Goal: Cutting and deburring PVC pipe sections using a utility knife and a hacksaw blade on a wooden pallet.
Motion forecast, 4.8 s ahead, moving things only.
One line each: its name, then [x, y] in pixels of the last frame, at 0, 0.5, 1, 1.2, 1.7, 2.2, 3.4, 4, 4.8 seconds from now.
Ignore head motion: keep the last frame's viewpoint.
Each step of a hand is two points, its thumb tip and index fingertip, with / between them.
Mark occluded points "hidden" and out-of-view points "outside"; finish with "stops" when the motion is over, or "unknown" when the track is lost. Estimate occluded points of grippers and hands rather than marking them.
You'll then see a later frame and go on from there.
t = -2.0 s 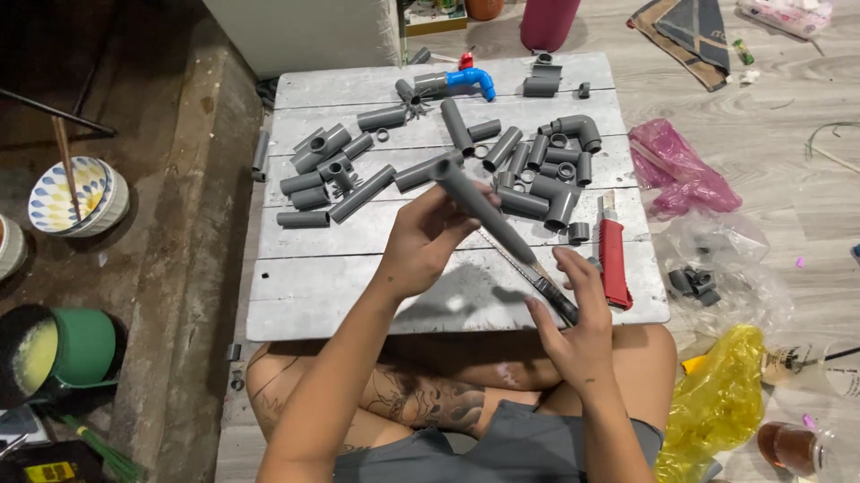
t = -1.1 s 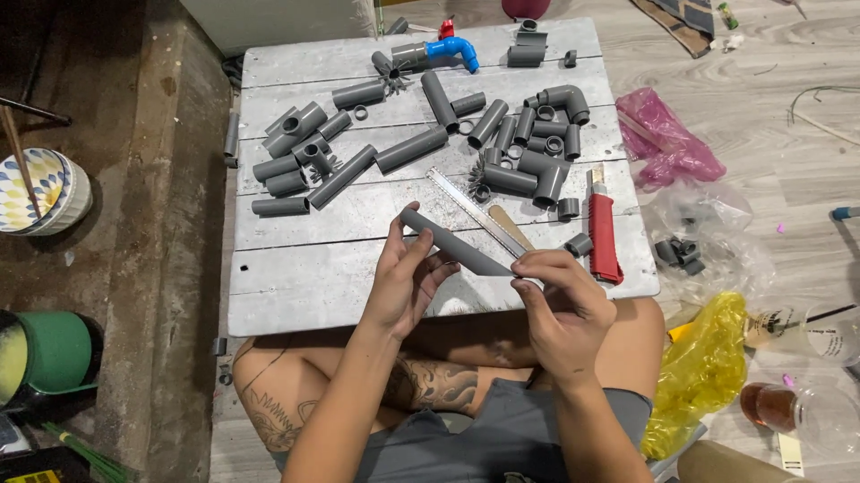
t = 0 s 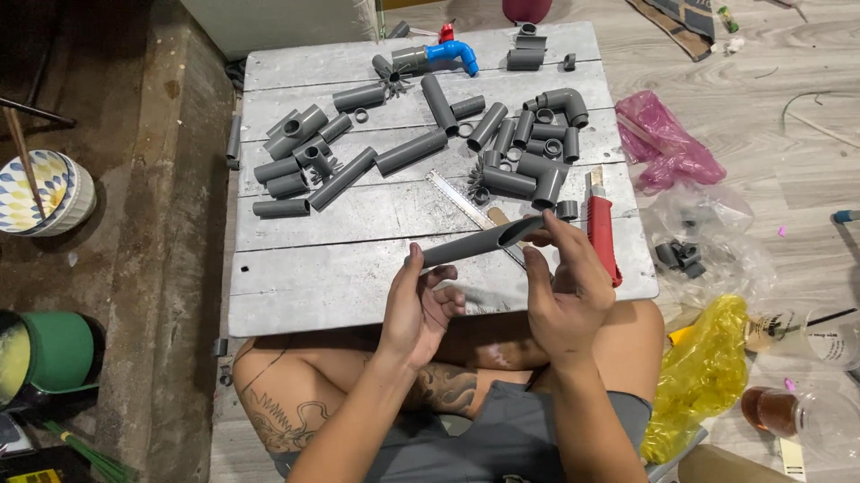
gray PVC pipe with angled cut end: [477, 243] [478, 259] [458, 245] [458, 246] [450, 261] [452, 278] [432, 250] [430, 254] [429, 276]
red utility knife: [601, 231] [601, 231] [593, 215] [597, 216] [526, 282] [505, 287] [498, 273] [496, 278] [484, 280]
left hand: [410, 248]/[434, 259] [470, 289]/[478, 281] [453, 272]/[464, 262] [458, 262]/[461, 246] [464, 272]/[465, 265] [490, 296]/[459, 296] [484, 270]/[432, 283] [475, 276]/[430, 293] [466, 281]/[433, 307]
right hand: [529, 244]/[547, 213] [506, 257]/[537, 204] [587, 230]/[611, 213] [588, 234]/[614, 211] [526, 297]/[523, 254] [503, 297]/[501, 260] [495, 276]/[501, 246] [485, 282]/[493, 245] [482, 285]/[480, 252]

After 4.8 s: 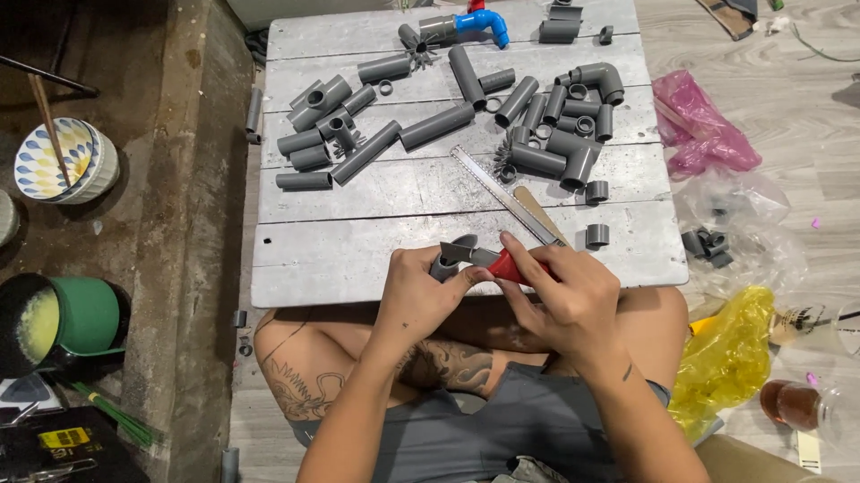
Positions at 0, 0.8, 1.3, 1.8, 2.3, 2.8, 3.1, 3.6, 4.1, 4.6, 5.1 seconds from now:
gray PVC pipe with angled cut end: [449, 260] [446, 285] [443, 271] [439, 262] [445, 306] [439, 278] [439, 279] [449, 289] [443, 289] [427, 277] [442, 295]
red utility knife: [511, 267] [501, 274] [504, 271] [499, 268] [495, 277] [502, 276] [498, 279] [511, 294] [505, 295] [508, 287] [500, 298]
left hand: [488, 267]/[452, 292] [487, 273]/[466, 305] [483, 268]/[460, 290] [481, 262]/[447, 293] [471, 271]/[462, 310] [477, 275]/[449, 313] [479, 268]/[458, 311] [493, 295]/[475, 312] [497, 295]/[459, 327] [484, 287]/[444, 308] [483, 300]/[443, 325]
right hand: [504, 271]/[504, 238] [488, 280]/[492, 242] [500, 272]/[495, 235] [494, 271]/[494, 235] [481, 289]/[481, 245] [495, 277]/[485, 246] [492, 280]/[484, 245] [506, 294]/[501, 259] [496, 298]/[486, 263] [499, 290]/[495, 251] [488, 301]/[477, 266]

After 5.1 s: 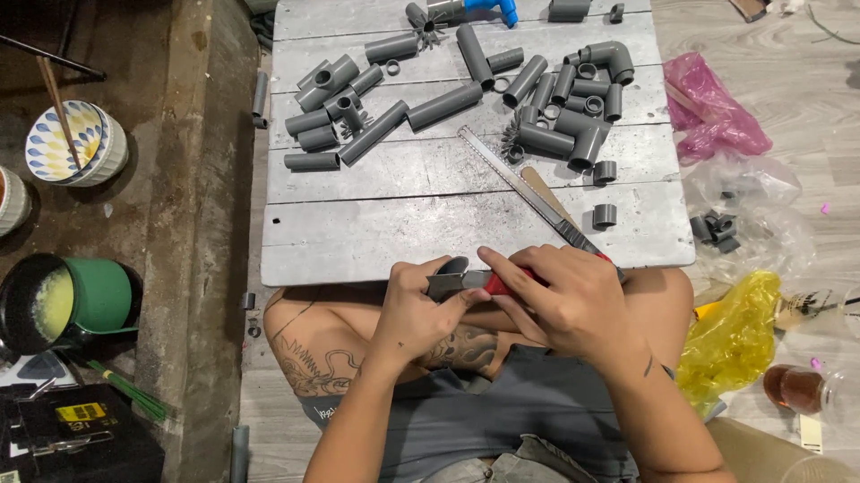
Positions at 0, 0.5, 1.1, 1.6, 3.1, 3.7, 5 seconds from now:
gray PVC pipe with angled cut end: [447, 278] [439, 265] [448, 306] [443, 274] [448, 287] [451, 286] [455, 343]
left hand: [489, 283]/[449, 308] [486, 269]/[457, 294] [479, 286]/[448, 319] [487, 259]/[465, 300] [487, 278]/[470, 321] [489, 291]/[462, 327] [460, 290]/[437, 331]

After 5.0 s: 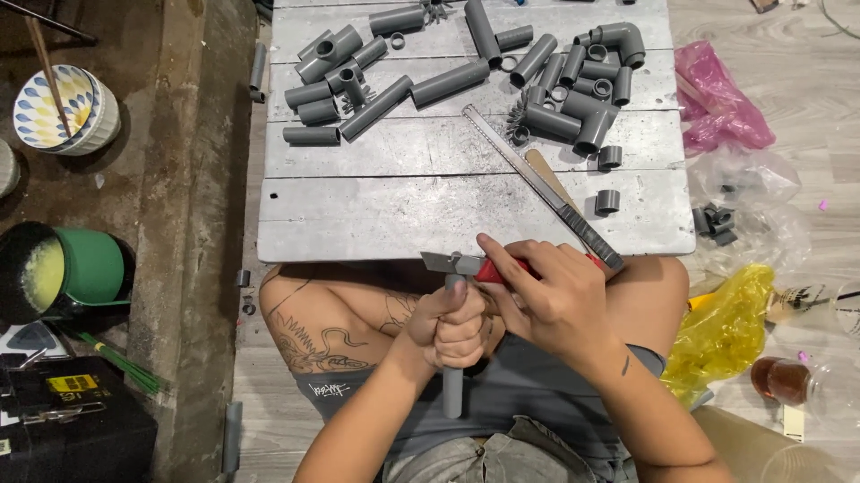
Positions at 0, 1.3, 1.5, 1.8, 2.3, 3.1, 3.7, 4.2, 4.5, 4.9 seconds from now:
gray PVC pipe with angled cut end: [454, 329] [458, 286] [460, 284] [462, 282] [454, 285] [442, 286] [449, 324] [454, 296] [457, 310] [450, 289]
red utility knife: [496, 270] [513, 278] [515, 277] [511, 287] [508, 281] [500, 278] [493, 286] [500, 286] [529, 261] [497, 287]
left hand: [461, 276]/[435, 316] [494, 271]/[473, 303] [495, 267]/[477, 304] [500, 284]/[469, 304] [494, 273]/[472, 304] [478, 274]/[463, 308] [472, 289]/[432, 335] [488, 292]/[468, 319] [486, 285]/[466, 323] [485, 291]/[464, 313]
right hand: [488, 272]/[482, 237] [500, 280]/[493, 239] [498, 282]/[495, 239] [499, 294]/[486, 254] [494, 288]/[488, 247] [487, 283]/[481, 248] [482, 290]/[476, 255] [489, 290]/[480, 254] [522, 264]/[518, 227] [485, 296]/[474, 255]

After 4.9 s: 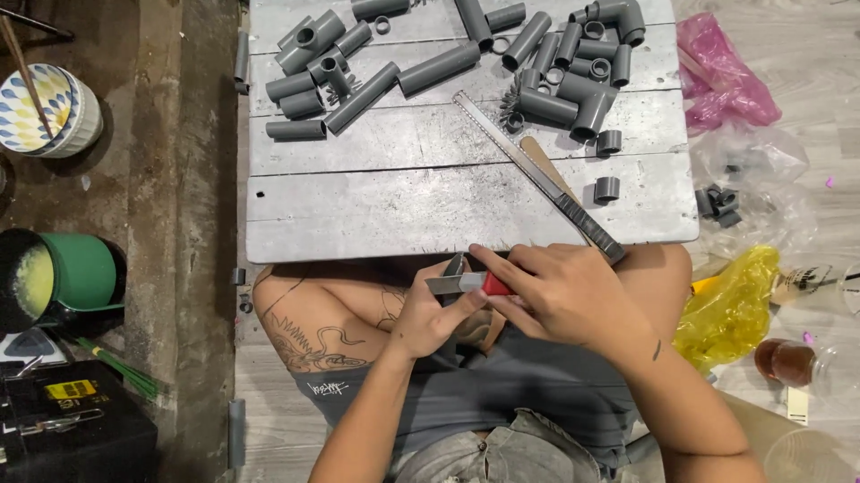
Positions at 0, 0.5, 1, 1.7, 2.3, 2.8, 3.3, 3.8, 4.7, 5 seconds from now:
gray PVC pipe with angled cut end: [451, 284] [448, 283] [446, 285] [447, 282] [454, 314] [451, 277] [448, 278] [440, 313] [445, 326] [448, 322]
red utility knife: [500, 283] [496, 284] [499, 276] [498, 263] [496, 273] [506, 263] [502, 262] [534, 253] [541, 262] [542, 260]
left hand: [488, 286]/[467, 308] [484, 288]/[462, 308] [482, 281]/[455, 315] [479, 252]/[466, 298] [454, 277]/[442, 314] [480, 269]/[467, 293] [483, 261]/[461, 304] [454, 270]/[434, 303] [407, 248]/[414, 310] [397, 240]/[418, 307]
right hand: [488, 292]/[476, 250] [487, 290]/[471, 248] [487, 281]/[473, 239] [490, 269]/[488, 233] [483, 281]/[474, 244] [493, 268]/[484, 228] [491, 267]/[483, 231] [518, 259]/[515, 215] [521, 269]/[519, 229] [524, 269]/[521, 228]

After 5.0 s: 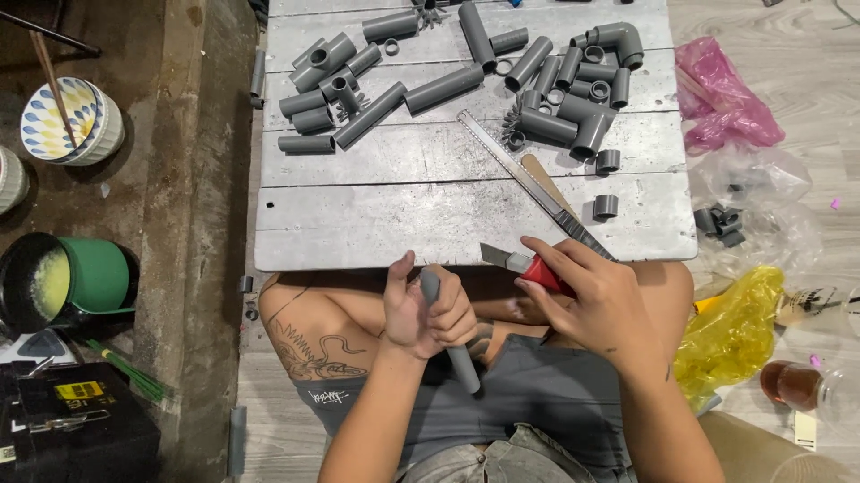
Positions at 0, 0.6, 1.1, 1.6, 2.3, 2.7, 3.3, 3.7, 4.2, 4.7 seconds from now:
gray PVC pipe with angled cut end: [450, 330] [454, 297] [457, 297] [447, 300] [421, 289] [394, 267] [393, 283] [400, 290] [404, 266] [406, 263]
red utility knife: [543, 271] [535, 281] [511, 302] [521, 270] [468, 289] [445, 261] [439, 256] [447, 265] [445, 252] [443, 249]
left hand: [403, 249]/[422, 314] [463, 270]/[481, 287] [493, 306]/[479, 308] [489, 287]/[454, 322] [463, 290]/[430, 316] [434, 257]/[410, 288] [417, 256]/[407, 290] [420, 268]/[408, 290] [441, 245]/[421, 287] [431, 246]/[421, 291]
right hand: [524, 280]/[522, 240] [514, 288]/[514, 238] [497, 311]/[489, 263] [506, 274]/[506, 233] [460, 294]/[446, 254] [435, 266]/[426, 226] [428, 265]/[416, 222] [433, 273]/[420, 234] [436, 259]/[423, 219] [435, 254]/[426, 212]

